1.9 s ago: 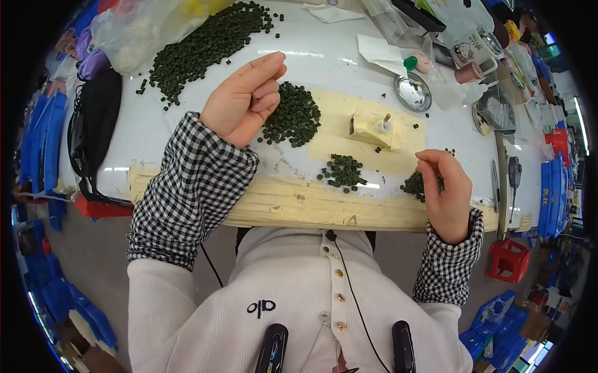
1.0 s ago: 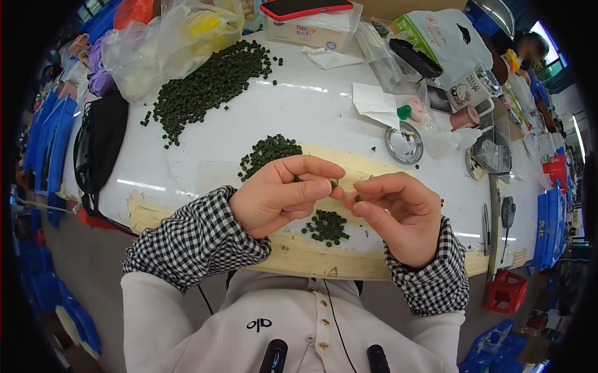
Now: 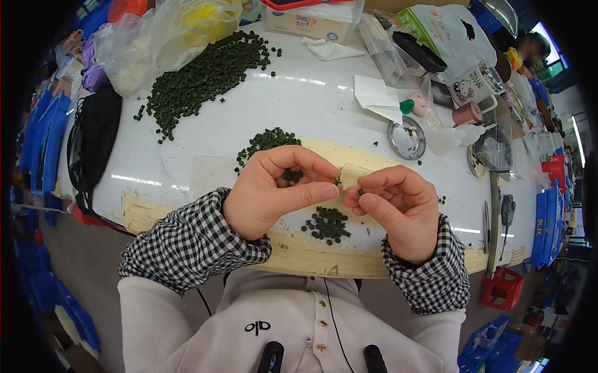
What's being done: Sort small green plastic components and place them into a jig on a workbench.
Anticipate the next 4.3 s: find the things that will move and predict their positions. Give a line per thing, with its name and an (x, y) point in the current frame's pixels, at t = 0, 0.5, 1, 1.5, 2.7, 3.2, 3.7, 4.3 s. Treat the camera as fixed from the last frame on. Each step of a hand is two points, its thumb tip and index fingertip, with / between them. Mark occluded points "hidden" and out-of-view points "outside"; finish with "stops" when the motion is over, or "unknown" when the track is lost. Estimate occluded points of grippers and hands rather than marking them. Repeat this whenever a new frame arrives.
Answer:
small green plastic cap: (337, 182) (341, 190) (342, 195) (347, 195) (339, 180) stops
small green plastic cylinder: (361, 192) (352, 190) (348, 194) (349, 196) (341, 180) stops
handful of green plastic parts: (292, 175) (293, 184) (290, 189) (292, 188) hidden hidden hidden hidden
left hand: (327, 194)/(328, 177) (329, 201)/(333, 187) (325, 207)/(333, 193) (332, 206)/(337, 196) (314, 187)/(329, 176) (318, 186)/(327, 172) stops
right hand: (367, 202)/(363, 184) (357, 199)/(353, 184) (350, 206)/(347, 189) (351, 211)/(350, 193) (350, 205)/(341, 180) (351, 204)/(342, 180) (353, 204)/(342, 179) (404, 172)/(406, 157)

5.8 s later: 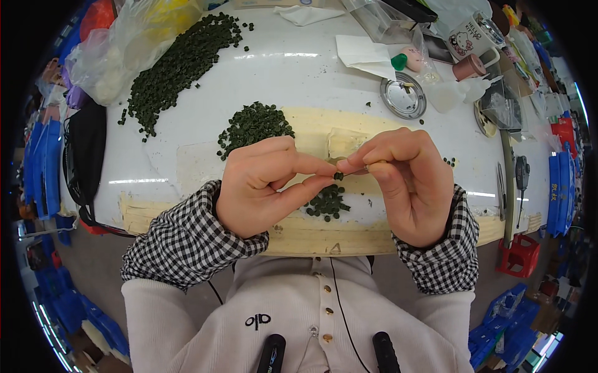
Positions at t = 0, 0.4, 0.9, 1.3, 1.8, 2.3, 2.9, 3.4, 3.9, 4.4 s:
wooden-handled needle tool: (368, 167) (382, 141) (366, 138) stops
small green plastic cap: (337, 175) (336, 172) (328, 154) (328, 148) (325, 150) (325, 152) (317, 183) hidden hidden hidden
small green plastic cylinder: (340, 176) (339, 172) (331, 155) (331, 149) (327, 149) (327, 152) (319, 184) hidden hidden hidden
handful of green plastic parts: hidden hidden hidden hidden hidden hidden hidden (230, 173) (243, 200) (264, 198)
left hand: (317, 184)/(329, 170) (315, 181)/(324, 167) (310, 168)/(314, 153) (308, 164)/(312, 148) (307, 163)/(313, 149) (308, 163)/(313, 151) (309, 184)/(314, 176) (228, 139)/(249, 118) (233, 165)/(262, 154) (259, 169)/(286, 159)
right hand: (367, 166)/(368, 156) (396, 135)/(397, 133) (382, 148)/(384, 133) (351, 177)/(338, 144) (347, 181)/(331, 147) (347, 181)/(331, 151) (435, 163)/(437, 159) (426, 160)/(430, 159) (424, 155)/(429, 151) (427, 149)/(433, 147)

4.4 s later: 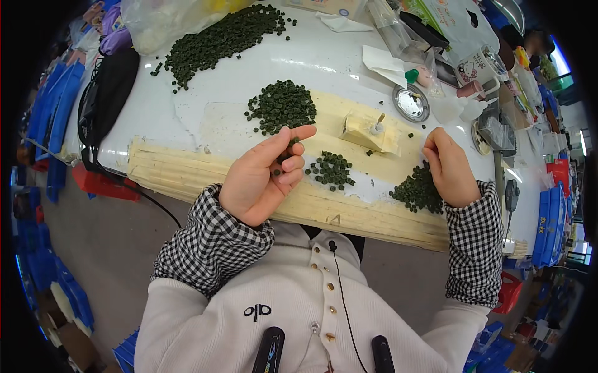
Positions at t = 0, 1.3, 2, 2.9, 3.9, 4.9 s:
small green plastic cap: (294, 141) (347, 138) (350, 141) (343, 133) (340, 135) (341, 139)
small green plastic cylinder: hidden (361, 140) (357, 139) (345, 133) (343, 136) (343, 139)
handful of green plastic parts: (281, 160) hidden (307, 146) (301, 143) hidden hidden
left hand: (285, 130)/(308, 130) (331, 132)/(349, 132) (344, 150)/(348, 136) (338, 142)/(340, 128) (329, 147)/(333, 130) (328, 148)/(335, 132)
right hand: (428, 151)/(433, 149) (366, 149)/(364, 133) (363, 148)/(360, 137) (361, 156)/(350, 130) (357, 160)/(346, 137) (358, 163)/(346, 139)

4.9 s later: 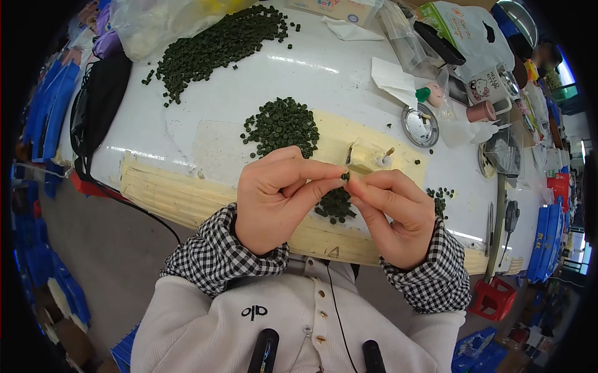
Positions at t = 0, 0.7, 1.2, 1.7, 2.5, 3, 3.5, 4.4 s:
wooden-handled needle tool: (389, 153) (389, 153) (427, 164) (377, 192) (390, 158) (390, 153) stops
small green plastic cap: (344, 176) (347, 178) (349, 180) (356, 194) (352, 188) (346, 171) stops
small green plastic cylinder: (347, 176) (350, 179) (352, 181) (359, 195) (354, 189) (349, 171) stops
right hand: (360, 200)/(350, 178) (399, 162)/(405, 141) (422, 162)/(430, 161) (401, 182)/(393, 177) (397, 153)/(406, 153) (368, 197)/(359, 166) (358, 202)/(348, 171) (360, 202)/(348, 171)

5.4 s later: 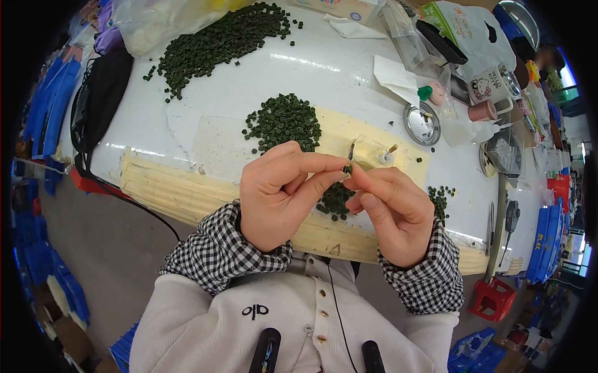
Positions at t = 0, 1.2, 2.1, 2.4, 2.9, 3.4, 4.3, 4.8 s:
small green plastic cap: (346, 169) (347, 170) (344, 189) hidden hidden hidden hidden hidden
small green plastic cylinder: (349, 169) (350, 170) (345, 190) hidden hidden hidden hidden hidden
small green plastic cylinder: hidden hidden hidden hidden hidden hidden (434, 168) (426, 177)
left hand: (330, 176)/(340, 160) (333, 181)/(339, 160) (334, 196)/(336, 184) (324, 184)/(328, 172) (263, 133)/(284, 123) (233, 134)/(254, 123) (280, 134)/(298, 127) (278, 131)/(296, 126)
right hand: (365, 200)/(352, 168) (365, 199)/(355, 170) (455, 178)/(450, 162) (433, 195)/(436, 191) (424, 197)/(429, 196) (430, 196)/(435, 194) (433, 179)/(432, 161) (428, 187)/(425, 169)

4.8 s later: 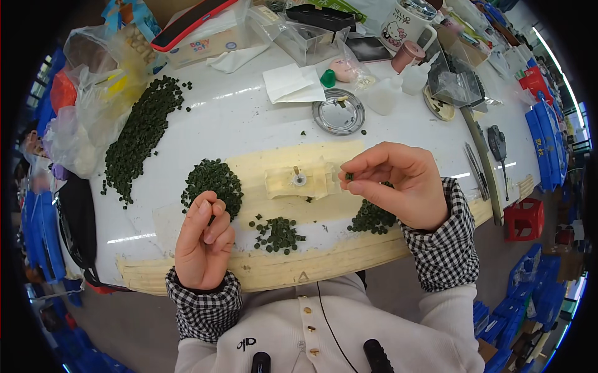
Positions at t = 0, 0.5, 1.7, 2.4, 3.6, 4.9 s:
small green plastic cylinder: (349, 176) (348, 181) hidden hidden (282, 207) (268, 198)
small green plastic cap: hidden hidden hidden (260, 236) (272, 209) (265, 199)
right hand: (355, 186)/(345, 168) (355, 192)/(345, 173) (386, 170)/(390, 166) (390, 175)/(395, 169) (289, 214)/(282, 203) (293, 222)/(269, 201)

